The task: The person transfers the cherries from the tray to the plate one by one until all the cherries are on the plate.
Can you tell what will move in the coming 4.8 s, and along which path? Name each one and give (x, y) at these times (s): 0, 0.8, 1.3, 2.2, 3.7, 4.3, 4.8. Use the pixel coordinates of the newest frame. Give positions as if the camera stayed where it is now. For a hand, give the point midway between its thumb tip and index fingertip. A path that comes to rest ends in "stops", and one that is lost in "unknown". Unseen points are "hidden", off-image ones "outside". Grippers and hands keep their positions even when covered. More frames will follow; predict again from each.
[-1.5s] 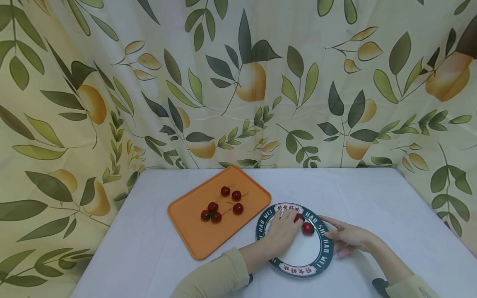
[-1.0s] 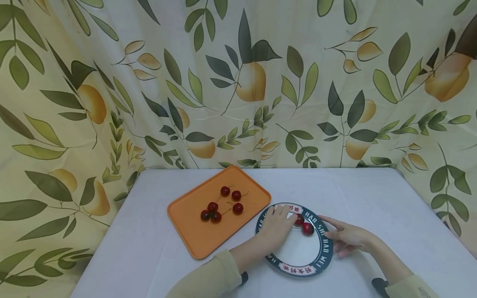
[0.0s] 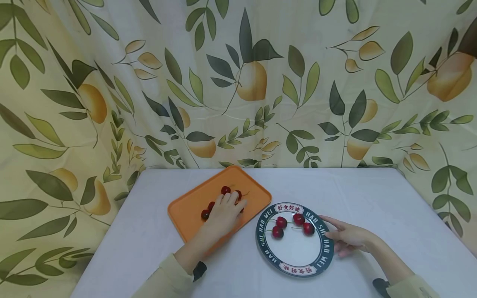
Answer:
red cherry: (205, 215) (205, 215) (205, 215) (206, 214) (213, 205) (239, 198) (266, 202)
left hand: (252, 210) (216, 208) (213, 209) (208, 212) (215, 210) (239, 204) (264, 206)

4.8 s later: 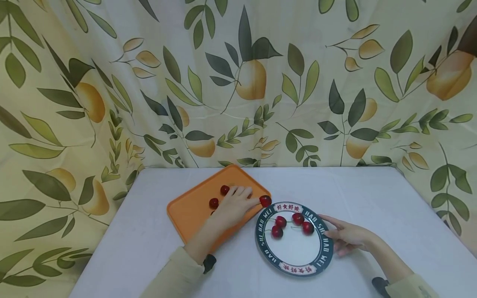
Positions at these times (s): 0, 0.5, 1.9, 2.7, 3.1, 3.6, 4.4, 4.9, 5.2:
red cherry: (265, 201) (288, 209) (313, 237) stops
left hand: (264, 206) (285, 214) (314, 239) (313, 238) (304, 229) (269, 215) (233, 200) (224, 199) (218, 197)

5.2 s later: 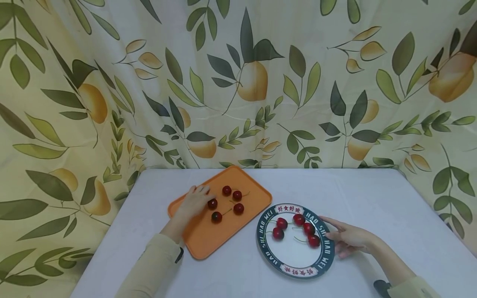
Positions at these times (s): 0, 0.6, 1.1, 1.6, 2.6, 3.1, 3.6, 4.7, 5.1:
red cherry: (212, 204) (213, 204) (213, 202) (223, 196) (266, 201) (286, 214) (297, 225) (293, 231) (293, 231)
left hand: (219, 198) (212, 202) (211, 204) (220, 197) (262, 203) (282, 214) (292, 224) (295, 225) (284, 213)

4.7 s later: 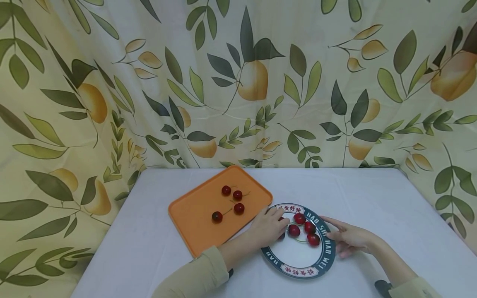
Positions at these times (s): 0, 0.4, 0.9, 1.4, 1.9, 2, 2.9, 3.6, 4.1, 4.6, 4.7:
dark red cherry: (217, 217) (217, 217) (217, 217) (217, 217) (217, 217) (217, 217) (214, 218) (216, 212) (232, 203) (258, 203) (265, 204)
left hand: (296, 225) (285, 213) (260, 206) (242, 209) (233, 212) (231, 212) (219, 213) (218, 213) (231, 205) (255, 206) (261, 208)

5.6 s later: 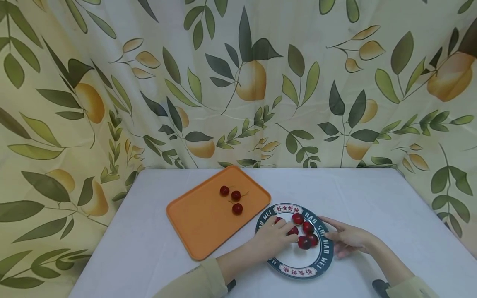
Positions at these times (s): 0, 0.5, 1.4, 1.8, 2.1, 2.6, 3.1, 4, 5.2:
dark red cherry: (304, 242) (310, 251) (307, 254) stops
red cherry: (237, 209) (237, 209) (237, 209) (237, 209) (237, 209) (237, 209) (237, 209) (237, 209) (253, 201)
left hand: (300, 243) (305, 249) (302, 247) (297, 232) (280, 209) (252, 195) (241, 200) (237, 206) (252, 200)

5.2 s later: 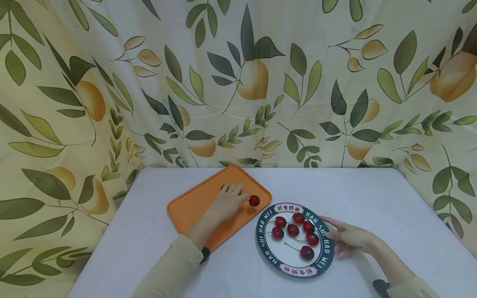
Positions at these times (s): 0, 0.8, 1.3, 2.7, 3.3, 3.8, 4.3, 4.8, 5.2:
red cherry: (254, 200) (280, 218) (292, 231) (297, 241) stops
left hand: (253, 199) (278, 216) (291, 232) (293, 241) (291, 227) (260, 194) (242, 185) (234, 185) (231, 187)

